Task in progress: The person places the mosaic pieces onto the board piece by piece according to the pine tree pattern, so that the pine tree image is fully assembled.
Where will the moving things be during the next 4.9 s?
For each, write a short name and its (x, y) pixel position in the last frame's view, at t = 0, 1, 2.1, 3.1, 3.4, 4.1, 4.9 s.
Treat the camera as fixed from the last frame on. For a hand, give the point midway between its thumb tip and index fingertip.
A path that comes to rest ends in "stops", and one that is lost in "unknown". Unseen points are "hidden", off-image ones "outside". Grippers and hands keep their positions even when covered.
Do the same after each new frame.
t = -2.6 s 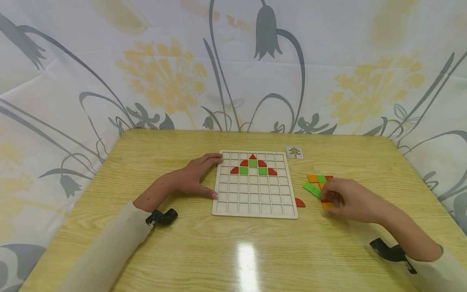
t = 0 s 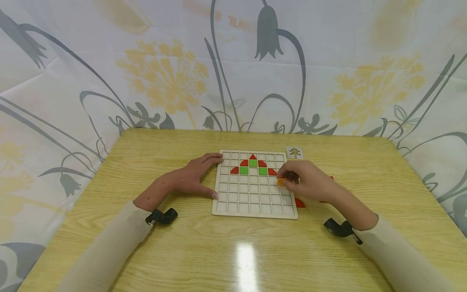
orange square tile: (281, 182) (256, 169) stops
right hand: (282, 181) (258, 167) (256, 168) (276, 169) (284, 173) (309, 179) (327, 179)

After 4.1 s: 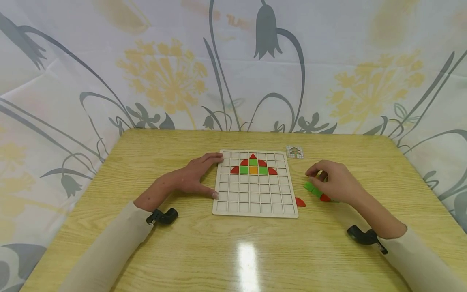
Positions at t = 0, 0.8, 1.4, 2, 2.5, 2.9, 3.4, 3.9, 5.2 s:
red quarter-circle tile: (330, 178) (330, 178) (331, 178) (324, 176) (325, 176) (323, 174) (313, 170) (295, 174) (264, 178)
right hand: (309, 178) (328, 178) (329, 178) (324, 176) (323, 177) (322, 175) (312, 171) (294, 172) (265, 177)

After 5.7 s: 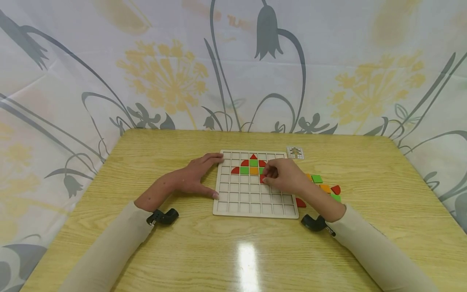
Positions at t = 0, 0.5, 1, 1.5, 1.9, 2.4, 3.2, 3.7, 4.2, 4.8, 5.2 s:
red quarter-circle tile: (301, 204) (301, 204) (301, 204) (301, 204) (301, 204) (302, 203) (299, 200) (289, 191) (277, 186) (265, 177) (254, 174)
right hand: (265, 180) (275, 178) (301, 178) (304, 192) (298, 202) (302, 203) (300, 202) (290, 192) (278, 186) (267, 178) (257, 173)

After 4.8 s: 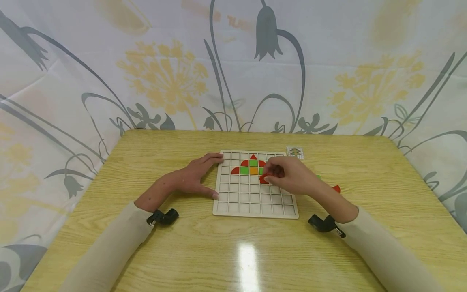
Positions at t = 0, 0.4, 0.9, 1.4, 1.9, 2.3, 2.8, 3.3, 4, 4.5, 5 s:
red quarter-circle tile: (265, 178) (254, 174) (246, 177) stops
right hand: (267, 178) (257, 173) (250, 174) (247, 177) (248, 177) (254, 177) (270, 177) (290, 177) (313, 172) (315, 178) (315, 179)

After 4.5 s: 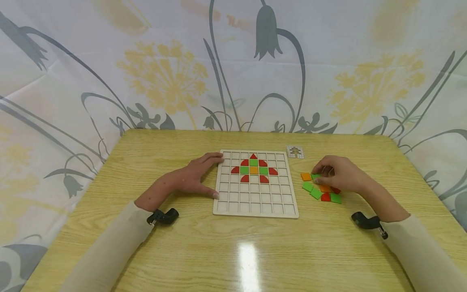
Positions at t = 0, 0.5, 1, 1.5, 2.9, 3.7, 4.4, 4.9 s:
green square tile: (316, 177) (316, 177) (315, 176) (303, 175) (259, 174) (254, 178) stops
right hand: (315, 177) (315, 178) (316, 177) (305, 173) (262, 172) (255, 176) (264, 174) (280, 174)

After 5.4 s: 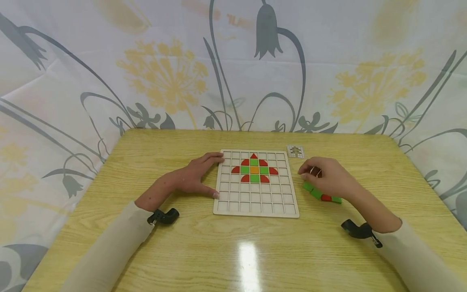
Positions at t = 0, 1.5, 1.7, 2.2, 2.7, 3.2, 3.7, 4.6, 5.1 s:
red quarter-circle tile: hidden (336, 184) (334, 184) (334, 183) (336, 183) (326, 180) (312, 181) (286, 184) (275, 187)
right hand: (302, 176) (335, 187) (335, 186) (331, 186) (333, 185) (324, 181) (311, 183) (287, 183) (276, 185)

